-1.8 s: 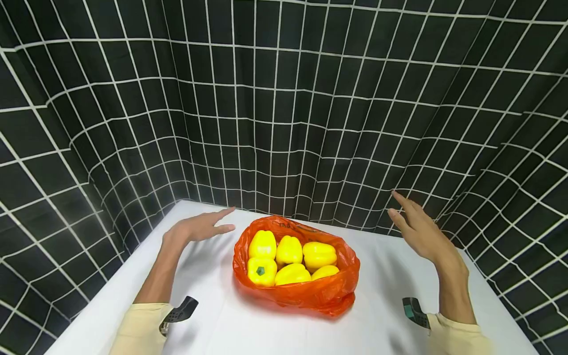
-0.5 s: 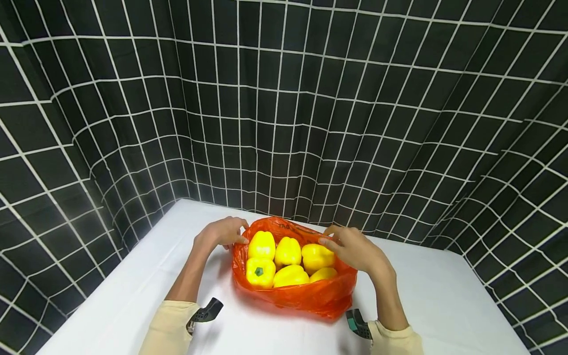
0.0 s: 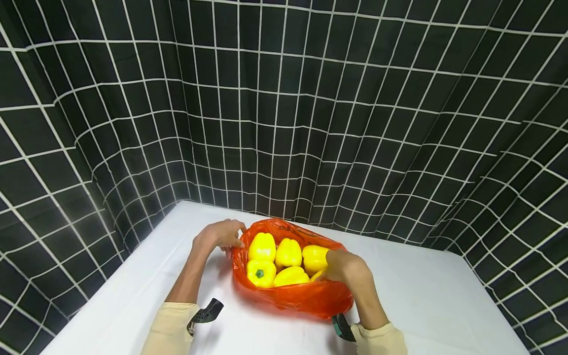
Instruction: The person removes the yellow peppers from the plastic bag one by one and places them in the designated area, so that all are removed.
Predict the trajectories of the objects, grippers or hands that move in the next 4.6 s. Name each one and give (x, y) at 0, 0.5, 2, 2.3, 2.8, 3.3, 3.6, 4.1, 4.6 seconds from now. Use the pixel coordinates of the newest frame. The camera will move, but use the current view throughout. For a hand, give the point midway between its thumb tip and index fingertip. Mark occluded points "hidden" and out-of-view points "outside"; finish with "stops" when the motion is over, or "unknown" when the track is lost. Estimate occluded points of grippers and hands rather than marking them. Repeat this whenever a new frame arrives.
yellow bell pepper: (320, 276) (319, 282) (320, 278) (320, 278) (320, 277) (327, 260) (342, 243) (367, 240) (373, 240)
right hand: (330, 277) (334, 282) (333, 278) (330, 280) (333, 278) (334, 267) (345, 249) (371, 244) (378, 247)

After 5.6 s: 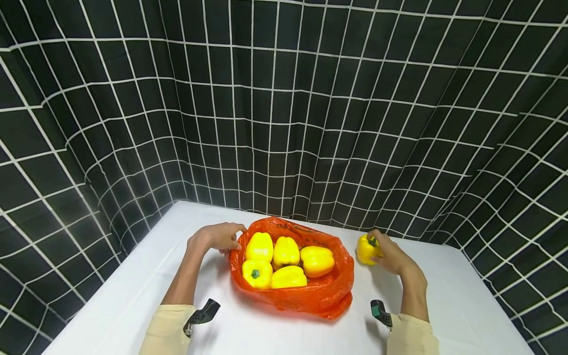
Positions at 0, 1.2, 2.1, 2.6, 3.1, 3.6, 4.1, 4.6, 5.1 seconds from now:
yellow bell pepper: (317, 261) (317, 261) (317, 261) (309, 263) (311, 263) (313, 259) (331, 241) (371, 225) (388, 224)
right hand: (376, 251) (355, 231) (317, 244) (308, 261) (313, 263) (314, 259) (335, 237) (376, 226) (395, 225)

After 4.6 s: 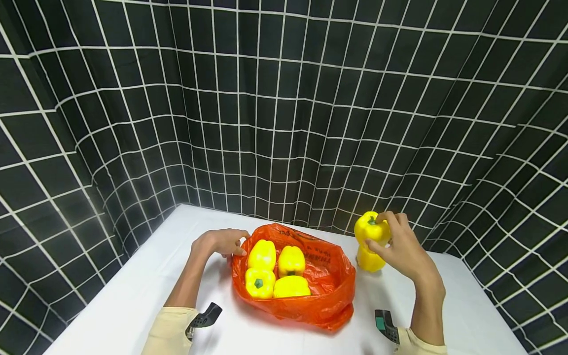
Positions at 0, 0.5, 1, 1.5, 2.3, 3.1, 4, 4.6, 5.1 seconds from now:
yellow bell pepper: (372, 230) (389, 229) (401, 242) (404, 259) (399, 263) stops
right hand: (377, 232) (396, 231) (410, 244) (413, 257) (408, 263) (413, 256) (335, 228) (308, 281) (301, 286)

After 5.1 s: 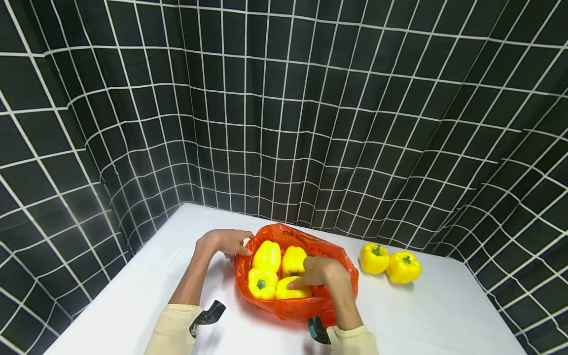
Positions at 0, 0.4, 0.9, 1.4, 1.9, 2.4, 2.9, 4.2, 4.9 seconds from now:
yellow bell pepper: (294, 289) (293, 290) (299, 284) (321, 267) (356, 251) (423, 241) (438, 273) (432, 271) (433, 270)
right hand: (305, 286) (305, 292) (305, 278) (323, 263) (361, 250) (434, 240) (447, 272) (441, 268) (424, 244)

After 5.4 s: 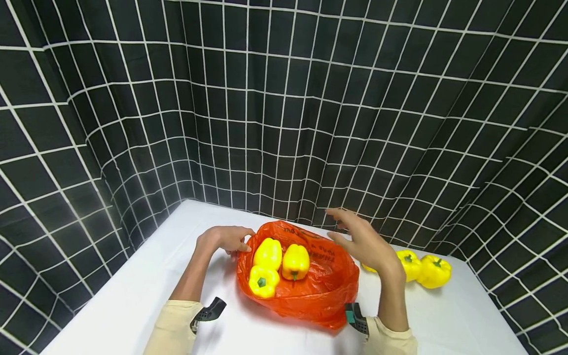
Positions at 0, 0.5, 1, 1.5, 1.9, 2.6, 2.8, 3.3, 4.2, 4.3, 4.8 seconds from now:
yellow bell pepper: (264, 281) (264, 281) (264, 281) (260, 282) (260, 282) (278, 263) (297, 256) (371, 252) (380, 277) stops
right hand: (333, 226) (294, 247) (271, 281) (270, 283) (268, 284) (286, 259) (307, 249) (385, 244) (392, 270) stops

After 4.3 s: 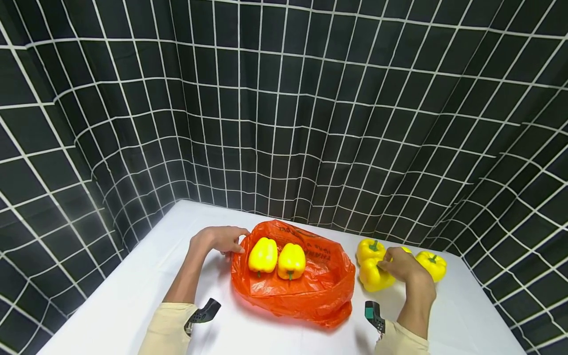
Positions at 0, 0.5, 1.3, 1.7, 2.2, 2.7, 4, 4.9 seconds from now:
yellow bell pepper: (291, 260) (291, 260) (291, 260) (291, 260) (282, 267) (288, 261) (380, 234) (415, 292)
right hand: (388, 267) (386, 264) (320, 233) (295, 253) (294, 262) (293, 251) (386, 236) (425, 289)

